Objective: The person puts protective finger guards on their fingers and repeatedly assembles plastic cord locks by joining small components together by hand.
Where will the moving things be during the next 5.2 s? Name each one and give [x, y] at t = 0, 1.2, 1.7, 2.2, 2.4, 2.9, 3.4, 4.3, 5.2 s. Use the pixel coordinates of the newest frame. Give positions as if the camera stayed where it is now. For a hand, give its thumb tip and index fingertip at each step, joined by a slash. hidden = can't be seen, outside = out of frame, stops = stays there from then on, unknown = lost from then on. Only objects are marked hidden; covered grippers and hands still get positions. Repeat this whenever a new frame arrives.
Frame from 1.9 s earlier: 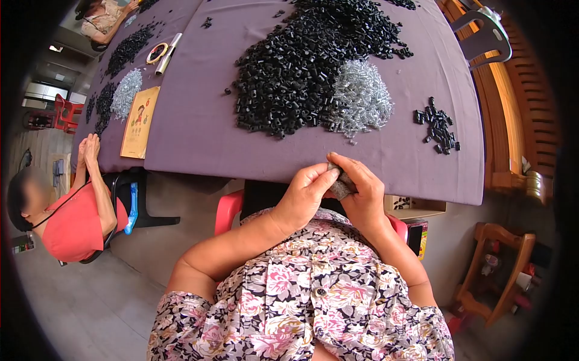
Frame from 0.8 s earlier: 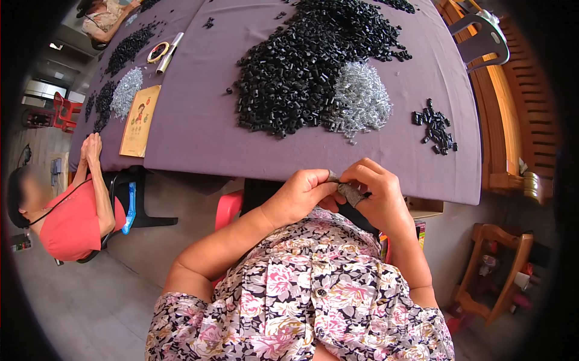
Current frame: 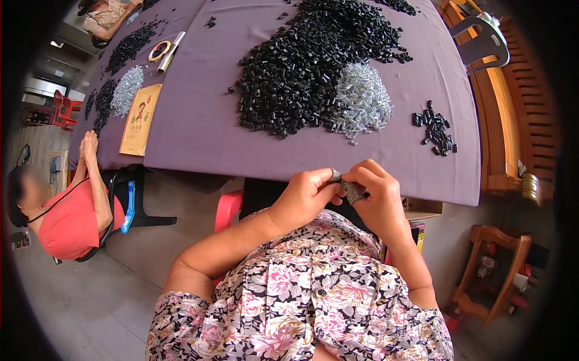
black plastic cord lock: [339, 180] [345, 176] [363, 166] [380, 157] [386, 154] hidden hidden hidden hidden
left hand: [339, 186]/[342, 189] [335, 171]/[346, 175] [337, 176]/[348, 180] [344, 183]/[354, 189] [321, 158]/[331, 158] [290, 123]/[290, 111] [310, 137]/[309, 125] [289, 134]/[288, 119] [235, 91]/[229, 88]
right hand: [353, 192]/[346, 177] [343, 194]/[340, 163] [348, 191]/[335, 163] [348, 192]/[338, 165] [383, 161]/[382, 141] [422, 163]/[427, 127] [330, 136]/[327, 126] [369, 163]/[362, 145] [364, 159]/[362, 144]

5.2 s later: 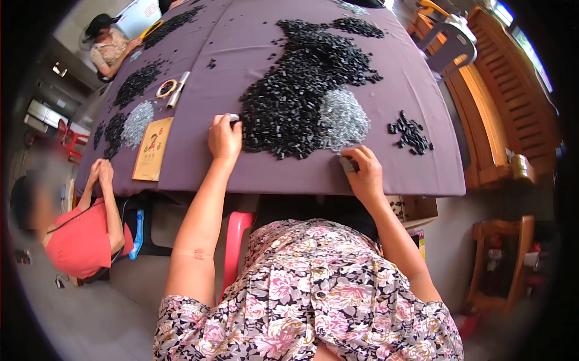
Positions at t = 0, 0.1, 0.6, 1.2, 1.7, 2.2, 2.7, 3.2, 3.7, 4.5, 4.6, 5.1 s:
black plastic cord lock: hidden hidden [295, 171] [309, 172] stops
left hand: [238, 122]/[233, 120] [238, 122]/[234, 120] [298, 174]/[294, 162] [309, 175]/[313, 167] [312, 177]/[316, 171] stops
right hand: [349, 166]/[345, 153] [352, 168]/[347, 152] [351, 171]/[342, 153] [352, 170]/[345, 157] [358, 167]/[352, 146] [357, 165]/[352, 151] [360, 157]/[355, 146] [355, 168]/[345, 152] [346, 174]/[333, 154] [333, 162]/[321, 145] [330, 163]/[319, 149] [329, 170]/[319, 155]

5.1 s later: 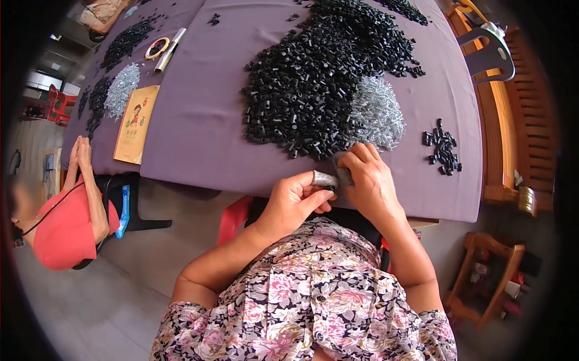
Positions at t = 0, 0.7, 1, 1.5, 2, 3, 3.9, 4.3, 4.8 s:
black plastic cord lock: [330, 188] [325, 191] [329, 194] [331, 199] [329, 205] [314, 183] [323, 184] [331, 189] [337, 191]
small black plastic plunger: hidden hidden hidden hidden hidden [337, 170] [341, 179] [337, 185] hidden
left hand: [329, 192]/[334, 184] [325, 197]/[329, 188] [329, 200]/[333, 191] [328, 205]/[329, 197] [324, 211]/[332, 204] [311, 189]/[318, 179] [321, 190]/[326, 182] [328, 197]/[332, 190] [337, 199]/[342, 193]
right hand: [351, 181]/[342, 162] [342, 172]/[336, 160] [351, 205]/[346, 192] [355, 210]/[346, 197] [340, 207]/[338, 198] [356, 189]/[347, 166] [345, 189]/[344, 177] [341, 198]/[339, 181] [355, 201]/[345, 183]

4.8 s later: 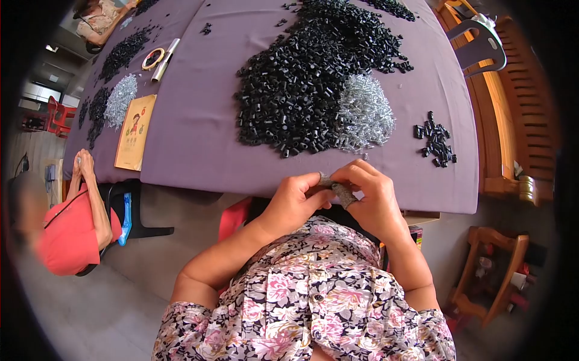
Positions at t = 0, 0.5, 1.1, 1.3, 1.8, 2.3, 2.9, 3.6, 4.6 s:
black plastic cord lock: [329, 187] [335, 188] [342, 188] hidden hidden hidden hidden [414, 159] [414, 159]
left hand: [329, 195]/[334, 189] [333, 199]/[339, 199] [333, 187]/[344, 187] [333, 183]/[345, 179] [342, 187]/[353, 189] [345, 184]/[356, 186] [283, 157]/[277, 147] [286, 160]/[284, 151] [289, 159]/[287, 151]
right hand: [346, 195]/[335, 177] [351, 212]/[342, 195] [346, 207]/[344, 174] [341, 198]/[338, 167] [341, 197]/[336, 170] [338, 196]/[339, 167] [415, 166]/[421, 151] [379, 175]/[371, 156] [380, 175]/[378, 156]

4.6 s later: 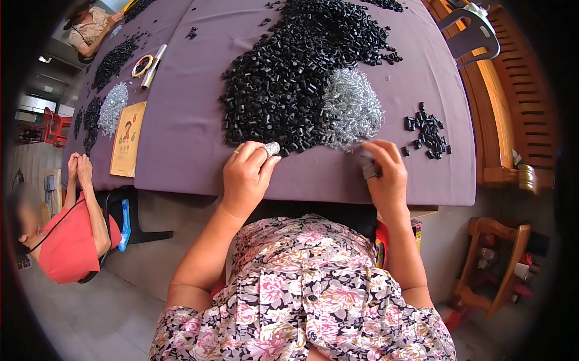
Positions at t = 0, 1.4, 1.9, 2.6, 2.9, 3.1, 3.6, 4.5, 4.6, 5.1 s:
black plastic cord lock: hidden [292, 170] [312, 178] [315, 178] [316, 178] [318, 182] [322, 195] [315, 211] [316, 211] [318, 206]
left hand: [274, 158]/[272, 151] [290, 173]/[296, 158] [309, 182]/[313, 172] [316, 183]/[320, 171] [314, 184]/[317, 171] [316, 189]/[320, 175] [320, 200]/[323, 191] [311, 216]/[314, 207] [312, 217]/[314, 209] [315, 211]/[320, 203]
right hand: [370, 170]/[366, 150] [367, 174]/[362, 158] [358, 181]/[359, 170] [327, 186]/[326, 178] [332, 189]/[330, 180] [334, 191]/[333, 183] [334, 201]/[334, 192] [326, 212]/[322, 199] stops

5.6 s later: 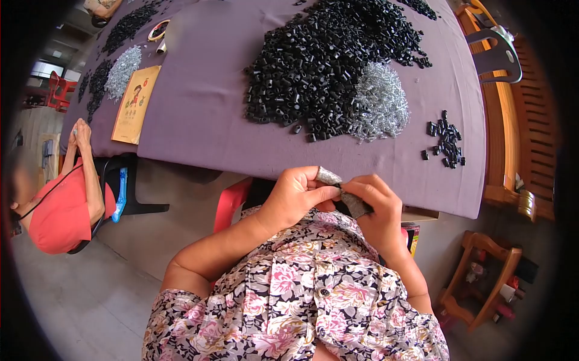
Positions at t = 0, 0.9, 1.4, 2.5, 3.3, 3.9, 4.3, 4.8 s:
black plastic cord lock: [338, 187] [309, 171] [308, 171] [340, 174] [341, 176] [340, 175] [340, 174] [340, 169]
left hand: [336, 191]/[339, 186] [307, 176]/[310, 168] [307, 175]/[310, 168] [339, 179]/[342, 173] [340, 181]/[344, 176] [337, 182]/[340, 175] [335, 179]/[340, 174] [332, 172]/[341, 168]
right hand: [351, 197]/[346, 184] [346, 162]/[330, 139] [333, 153]/[324, 134] [348, 177]/[348, 170] [349, 180]/[349, 171] [347, 181]/[348, 174] [352, 189]/[347, 173] [342, 186]/[343, 162]

